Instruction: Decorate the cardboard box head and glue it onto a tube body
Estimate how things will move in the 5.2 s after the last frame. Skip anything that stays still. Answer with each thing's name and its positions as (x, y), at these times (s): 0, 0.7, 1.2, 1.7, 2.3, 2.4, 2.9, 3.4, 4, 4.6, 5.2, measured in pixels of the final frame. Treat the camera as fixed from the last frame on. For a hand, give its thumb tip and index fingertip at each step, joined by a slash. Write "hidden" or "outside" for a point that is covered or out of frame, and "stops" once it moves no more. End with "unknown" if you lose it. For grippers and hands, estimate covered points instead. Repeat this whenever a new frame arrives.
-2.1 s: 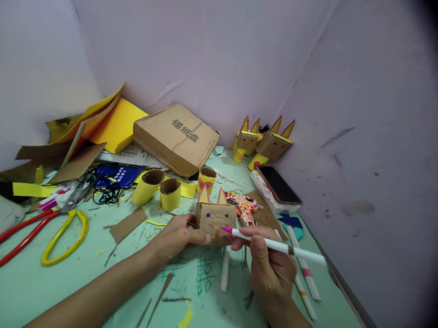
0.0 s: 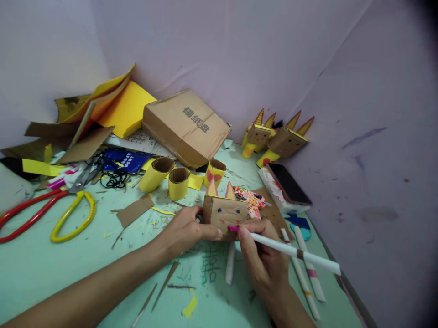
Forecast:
white marker with pink tip: (285, 248) (284, 248) (284, 247) (292, 258) (279, 245) (279, 245) (279, 245) (280, 246) (278, 244) (313, 256) (296, 244)
right hand: (241, 229)/(238, 237) (243, 229)/(238, 237) (242, 229)/(238, 238) (243, 229)/(239, 233) (235, 226)/(232, 233) (235, 226)/(233, 234) (236, 226)/(232, 234) (237, 227)/(233, 235) (235, 226)/(231, 233) (261, 225)/(256, 232) (253, 224)/(251, 236)

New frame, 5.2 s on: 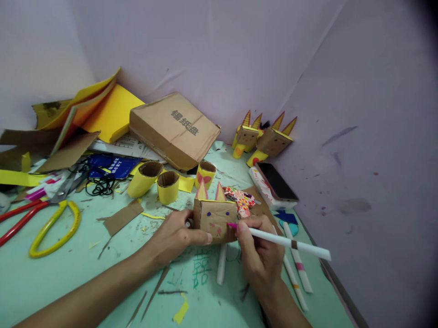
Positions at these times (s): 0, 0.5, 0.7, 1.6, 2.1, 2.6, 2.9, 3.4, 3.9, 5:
white marker with pink tip: (281, 241) (279, 238) (280, 237) (279, 236) (287, 247) (266, 244) (265, 245) (264, 245) (264, 246) (307, 244)
right hand: (241, 224)/(239, 235) (240, 223)/(238, 235) (240, 222)/(238, 234) (239, 222)/(238, 231) (242, 226)/(237, 233) (227, 228)/(223, 235) (225, 227)/(221, 234) (225, 228)/(220, 234) (223, 229)/(219, 233) (273, 216)/(262, 207)

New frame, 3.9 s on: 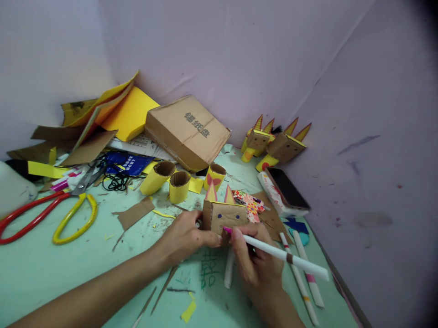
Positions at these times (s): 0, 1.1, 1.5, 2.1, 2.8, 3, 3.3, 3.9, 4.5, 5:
white marker with pink tip: (276, 252) (322, 254) (281, 254) (278, 257) (278, 257) (278, 254) (281, 254) (278, 254) (302, 264) (281, 257)
right hand: (234, 231)/(230, 236) (286, 222)/(274, 212) (247, 233)/(238, 240) (244, 234)/(236, 241) (242, 236)/(235, 245) (244, 236)/(235, 246) (246, 234)/(238, 245) (242, 237)/(235, 245) (258, 238)/(252, 238) (245, 238)/(243, 244)

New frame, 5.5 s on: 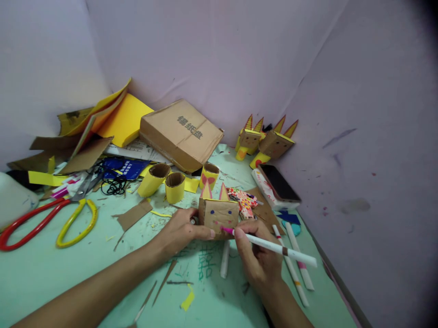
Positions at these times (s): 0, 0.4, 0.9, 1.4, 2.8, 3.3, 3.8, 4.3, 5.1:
white marker with pink tip: (270, 246) (267, 247) (306, 230) (308, 232) (245, 242) (297, 236) (251, 247) (252, 244) (241, 258)
white marker cap with pink band: hidden hidden hidden (175, 220) (202, 251) (194, 249) (203, 254) (209, 251) (197, 252)
left hand: (213, 233)/(217, 217) (213, 234)/(217, 218) (215, 236)/(210, 206) (188, 229)/(190, 208) (205, 259)/(212, 246) (207, 252)/(208, 251) (205, 262)/(217, 238) (213, 251)/(222, 237) (207, 228)/(206, 233)
right hand: (237, 231)/(235, 238) (237, 230)/(235, 237) (283, 204)/(275, 200) (285, 206)/(271, 199) (218, 244)/(220, 249) (272, 226)/(266, 236) (221, 249)/(220, 254) (229, 244)/(225, 244) (208, 254)/(209, 255)

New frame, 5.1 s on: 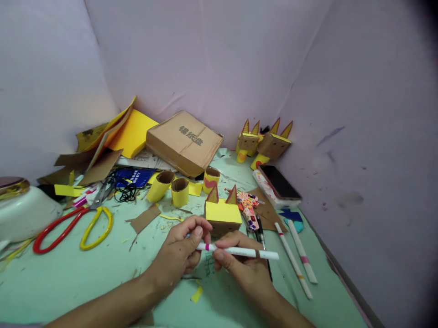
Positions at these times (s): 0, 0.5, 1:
white marker with pink tip: (243, 251) (247, 251) (315, 257)
left hand: (210, 225)/(210, 231) (211, 226)/(209, 243) (196, 210)/(190, 209)
right hand: (213, 250)/(214, 251) (215, 251)/(219, 253) (317, 245)/(323, 251)

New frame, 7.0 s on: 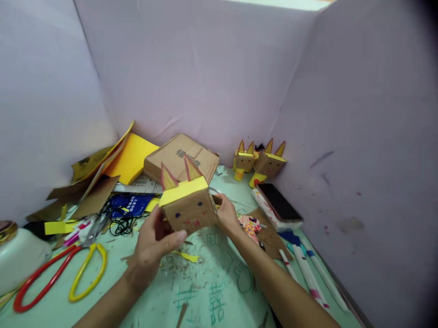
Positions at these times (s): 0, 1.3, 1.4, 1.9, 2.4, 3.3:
cardboard box head with pointed ears: (189, 206) (221, 215) (222, 216) (234, 216) (233, 217) (247, 208)
yellow tube with pink bow: (216, 204) (219, 259) (219, 259) (216, 256) (218, 256) (218, 249)
left hand: (188, 229)/(179, 198) (217, 244)/(209, 209) (216, 245)/(209, 209) (224, 263)/(220, 227) (227, 262)/(226, 241) (228, 260)/(225, 242)

